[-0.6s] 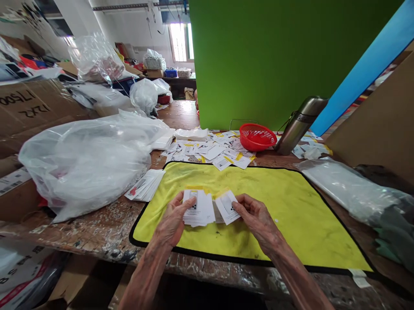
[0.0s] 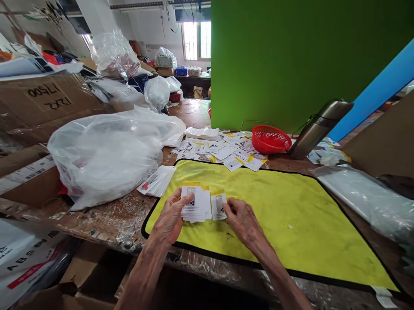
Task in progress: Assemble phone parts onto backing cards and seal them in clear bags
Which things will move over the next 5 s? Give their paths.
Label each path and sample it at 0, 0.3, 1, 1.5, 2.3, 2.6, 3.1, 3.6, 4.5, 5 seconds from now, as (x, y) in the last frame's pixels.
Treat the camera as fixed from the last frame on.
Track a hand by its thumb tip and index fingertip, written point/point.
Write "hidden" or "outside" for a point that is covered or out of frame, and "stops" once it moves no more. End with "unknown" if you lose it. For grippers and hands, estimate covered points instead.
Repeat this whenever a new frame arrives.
stack of yellow-topped backing cards: (195, 203) (198, 203) (209, 201) (213, 196) (198, 192) (199, 191) (187, 191) (193, 195) (217, 214) (222, 217)
yellow-topped backing card: (219, 205) (220, 207) (236, 213) stops
yellow-topped backing card: hidden hidden hidden (226, 197) (214, 211) stops
yellow-topped backing card: hidden hidden hidden hidden hidden (216, 192) (212, 188) (209, 181) stops
left hand: (197, 193)/(194, 188) (200, 193)/(197, 187) (211, 190)/(207, 185) (219, 187)/(214, 181) (202, 184)/(197, 179) (202, 182)/(200, 178) (192, 182)/(189, 179) (196, 186)/(194, 181) (225, 204)/(220, 195) (231, 206)/(226, 195)
right hand: (224, 203)/(225, 215) (222, 205)/(225, 212) (238, 179)/(245, 189) (220, 192)/(224, 201) (224, 177)/(226, 183) (217, 182)/(217, 188) (212, 183)/(216, 189) (203, 195)/(206, 205) (257, 217)/(256, 213) (233, 201)/(235, 199)

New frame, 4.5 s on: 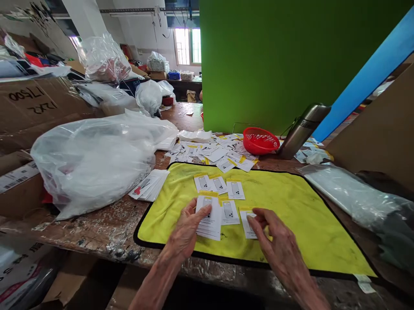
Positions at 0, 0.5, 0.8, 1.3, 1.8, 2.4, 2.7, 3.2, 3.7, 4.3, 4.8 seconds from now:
stack of yellow-topped backing cards: (209, 216) (214, 219) (212, 223) (216, 215) (199, 222) (175, 219) (201, 219) (167, 211) (167, 214) (194, 225) (127, 232)
yellow-topped backing card: hidden (221, 208) (226, 206) (255, 194) stops
yellow-topped backing card: hidden hidden hidden hidden (220, 211) (190, 212) stops
yellow-topped backing card: hidden hidden hidden hidden hidden hidden (209, 213) (207, 193) (184, 185) stops
yellow-topped backing card: hidden hidden hidden hidden hidden hidden hidden hidden hidden (202, 215) (180, 211)
left hand: (216, 205)/(212, 197) (221, 207)/(218, 197) (221, 209)/(217, 199) (219, 203)/(214, 196) (205, 205)/(199, 199) (181, 205)/(177, 199) (207, 205)/(201, 199) (174, 200)/(169, 195) (173, 200)/(169, 194) (199, 209)/(194, 204) (134, 222)/(127, 217)
right hand: (248, 216)/(247, 213) (224, 202)/(226, 200) (233, 193)/(235, 200) (254, 182)/(255, 182) (224, 192)/(227, 201) (191, 199)/(193, 197) (210, 202)/(213, 204) (213, 179)/(216, 185) (186, 180)/(186, 184) (203, 201)/(206, 202) (190, 195)/(192, 201)

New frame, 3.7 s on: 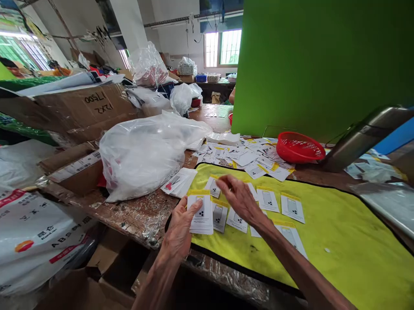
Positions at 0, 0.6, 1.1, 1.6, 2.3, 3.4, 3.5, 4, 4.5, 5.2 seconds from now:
stack of yellow-topped backing cards: (201, 213) (221, 227) (164, 221) (195, 227) (222, 237) (250, 259) (251, 261) (256, 260) (259, 251) (262, 246)
yellow-topped backing card: hidden (232, 219) (211, 211) (202, 211) (189, 212) stops
yellow-topped backing card: hidden hidden hidden (201, 219) (295, 236) (332, 256) (333, 257) (365, 266) stops
yellow-topped backing card: hidden hidden hidden hidden hidden hidden hidden (300, 240) (311, 218) (312, 215)
left hand: (208, 200)/(202, 194) (234, 215)/(225, 207) (170, 214)/(164, 208) (200, 213)/(193, 206) (246, 225)/(236, 213) (298, 253)/(276, 232) (300, 254)/(278, 233) (308, 253)/(284, 230) (293, 235)/(277, 221) (305, 234)/(283, 218)
right hand: (218, 182)/(217, 185) (237, 206)/(238, 208) (222, 197)/(223, 204) (210, 203)/(211, 203) (288, 212)/(291, 226) (321, 235)/(321, 240) (325, 235)/(320, 230) (324, 225)/(317, 223) (328, 212)/(325, 206) (313, 228)/(310, 230)

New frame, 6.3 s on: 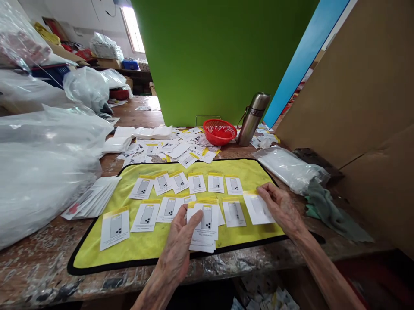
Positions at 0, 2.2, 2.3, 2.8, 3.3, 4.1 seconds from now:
stack of yellow-topped backing cards: (203, 226) (195, 161) stops
yellow-topped backing card: (142, 188) (142, 188) (142, 188) (142, 188) (142, 188) (174, 213)
stack of clear bags: (154, 133) hidden hidden (159, 124) (159, 136) (151, 138)

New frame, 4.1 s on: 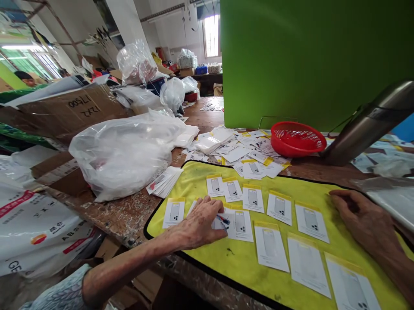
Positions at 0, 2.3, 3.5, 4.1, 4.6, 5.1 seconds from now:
yellow-topped backing card: (221, 221) (193, 183) stops
stack of clear bags: (214, 140) (229, 131) (233, 140) (237, 142) (243, 149) (243, 149)
right hand: (334, 202)/(332, 197) (231, 136)/(229, 134) unknown

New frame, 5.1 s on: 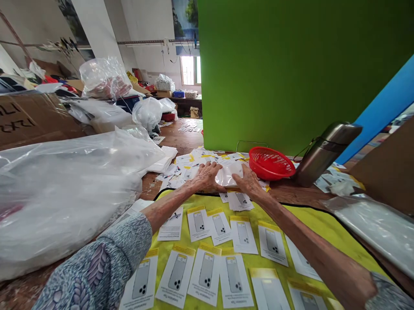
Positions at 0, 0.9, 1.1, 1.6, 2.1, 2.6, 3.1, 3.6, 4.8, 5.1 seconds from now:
stack of clear bags: (226, 175) (225, 181) (232, 185) (229, 184) (219, 180) (219, 180) (219, 180) (219, 180) (219, 180) (228, 185)
clear plastic bag: hidden hidden hidden hidden (235, 191) (245, 210) (252, 221) (254, 196) (263, 214) (275, 198)
left hand: (226, 192)/(222, 170) (208, 168)/(212, 166) (228, 187)/(227, 175) (229, 188)/(230, 177) (234, 183)/(226, 182) (235, 195)/(227, 198) (245, 212)/(246, 222) (245, 211)/(243, 224) (243, 193)/(237, 197) (234, 187)/(229, 183)
right hand: (235, 174)/(235, 170) (245, 180)/(248, 179) (246, 183)/(249, 183) (250, 187)/(252, 186) (249, 193)/(251, 196) (247, 211)/(260, 222) unknown

